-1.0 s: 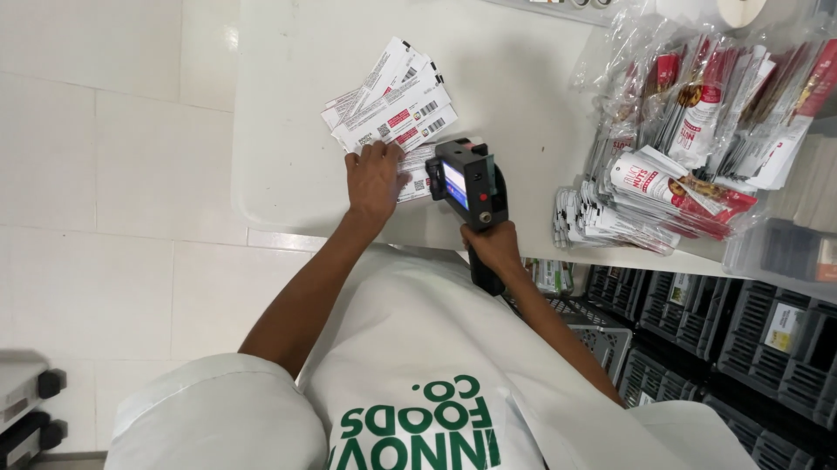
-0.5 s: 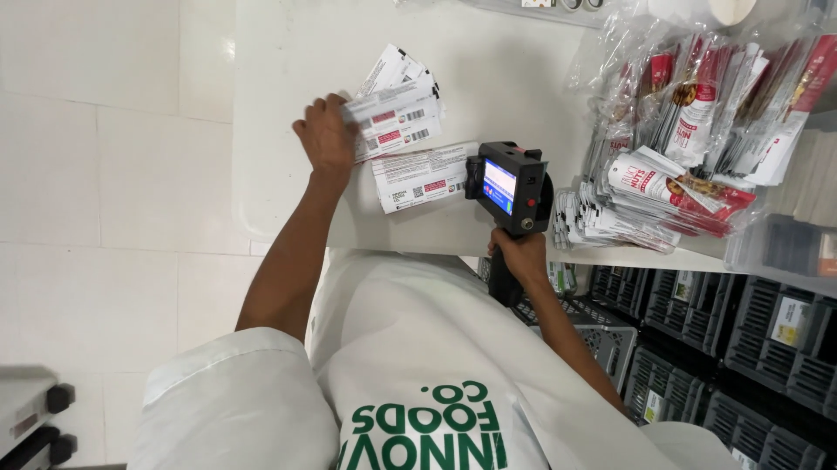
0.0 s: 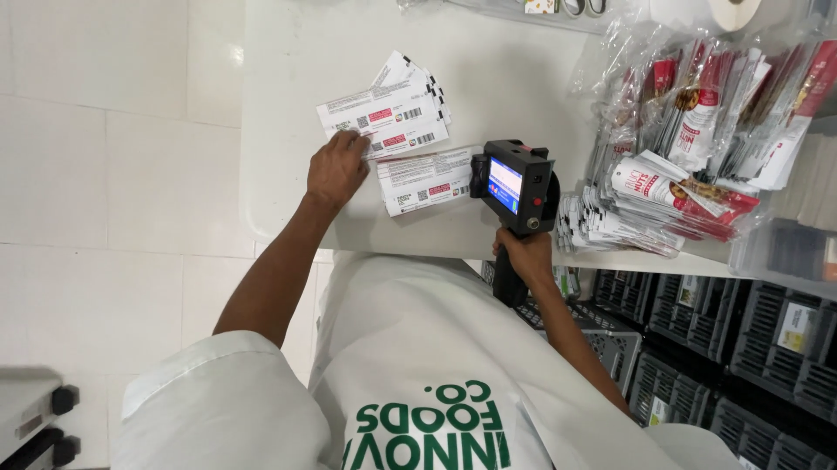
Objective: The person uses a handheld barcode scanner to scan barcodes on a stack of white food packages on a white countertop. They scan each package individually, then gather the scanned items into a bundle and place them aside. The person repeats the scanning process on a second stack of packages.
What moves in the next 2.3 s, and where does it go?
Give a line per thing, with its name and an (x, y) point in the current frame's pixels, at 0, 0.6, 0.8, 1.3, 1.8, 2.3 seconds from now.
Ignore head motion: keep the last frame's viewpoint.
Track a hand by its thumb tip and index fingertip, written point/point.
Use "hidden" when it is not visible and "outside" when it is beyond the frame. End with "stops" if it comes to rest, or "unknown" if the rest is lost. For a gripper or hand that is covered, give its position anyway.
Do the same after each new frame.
black handheld scanner with screen: (515, 193) (541, 191) (493, 192) (511, 179) (472, 199) (512, 192)
white food package with barcode: (390, 137) (431, 171) (428, 177) (431, 174) (379, 136) hidden
white food package with barcode: (430, 180) hidden hidden hidden (421, 181) (409, 146)
left hand: (360, 163)/(364, 144) (421, 203)/(419, 198) (407, 188)/(406, 174) (405, 187)/(400, 185) (407, 188)/(402, 173) (378, 156)/(373, 132)
right hand: (492, 234)/(495, 241) (513, 230)/(514, 225) (484, 232)/(487, 240) (500, 216)/(503, 227) (468, 238)/(472, 251) (494, 233)/(492, 232)

